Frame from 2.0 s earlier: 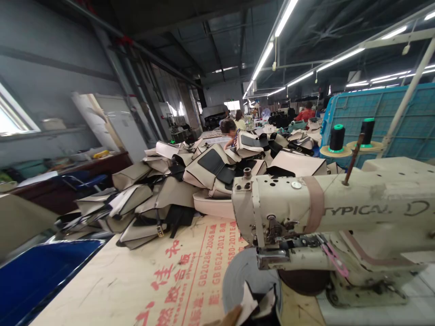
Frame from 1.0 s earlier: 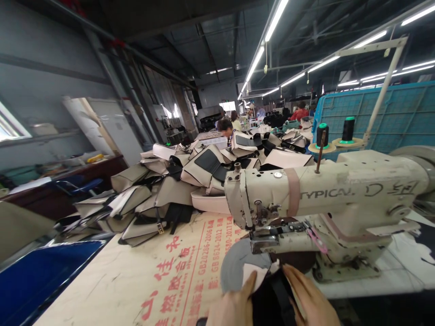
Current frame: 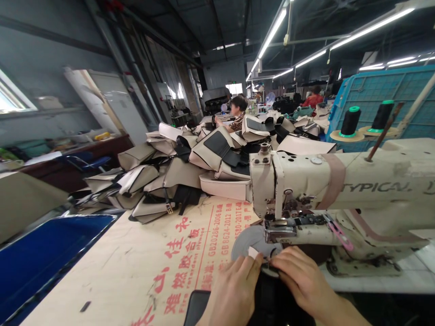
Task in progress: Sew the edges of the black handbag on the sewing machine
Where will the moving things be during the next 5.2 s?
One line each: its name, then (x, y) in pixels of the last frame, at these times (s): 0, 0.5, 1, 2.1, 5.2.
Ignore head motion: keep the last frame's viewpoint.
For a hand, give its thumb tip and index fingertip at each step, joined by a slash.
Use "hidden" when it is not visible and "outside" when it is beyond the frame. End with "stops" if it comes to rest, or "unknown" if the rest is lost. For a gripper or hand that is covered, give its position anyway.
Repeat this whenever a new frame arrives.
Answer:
black and beige handbag: (266, 301) (271, 302) (254, 305) (252, 308) (216, 242)
left hand: (252, 276)/(264, 256) (274, 275)/(269, 277) (271, 259)/(260, 268) (258, 264)/(268, 257) (266, 225)/(259, 231)
right hand: (281, 274)/(270, 268) (280, 274)/(274, 277) (277, 270)/(276, 267) (272, 258)/(265, 256) unknown

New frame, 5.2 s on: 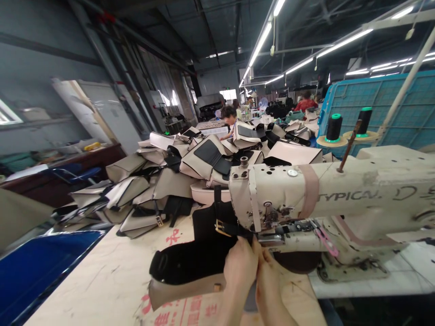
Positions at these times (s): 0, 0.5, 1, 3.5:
left hand: (255, 237)/(249, 243) (249, 235)/(252, 243) (250, 234)/(251, 241) (249, 233)/(248, 235)

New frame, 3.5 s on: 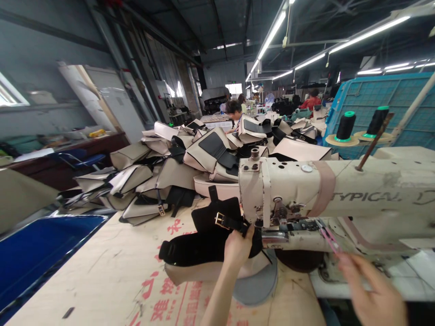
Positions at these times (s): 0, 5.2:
black and beige handbag: (209, 246) (156, 281)
left hand: (251, 228)/(250, 229) (199, 245)/(202, 256)

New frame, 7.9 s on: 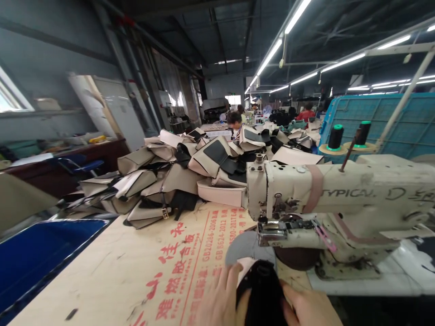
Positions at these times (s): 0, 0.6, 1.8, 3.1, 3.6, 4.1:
black and beige handbag: (258, 297) (258, 305) (258, 299) (239, 262) (225, 264) (227, 269)
right hand: (289, 298)/(279, 288) (274, 279)/(261, 270) (270, 271)/(258, 265) (263, 237)/(256, 243) stops

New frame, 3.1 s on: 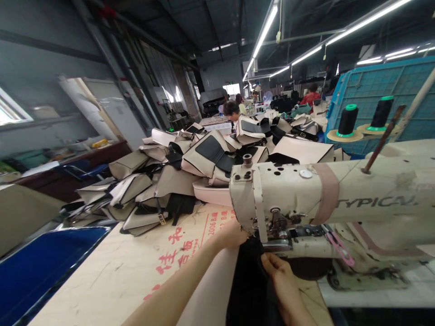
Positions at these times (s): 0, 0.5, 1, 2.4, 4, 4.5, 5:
black and beige handbag: (235, 290) (217, 296) (221, 299) (218, 296) (223, 298) stops

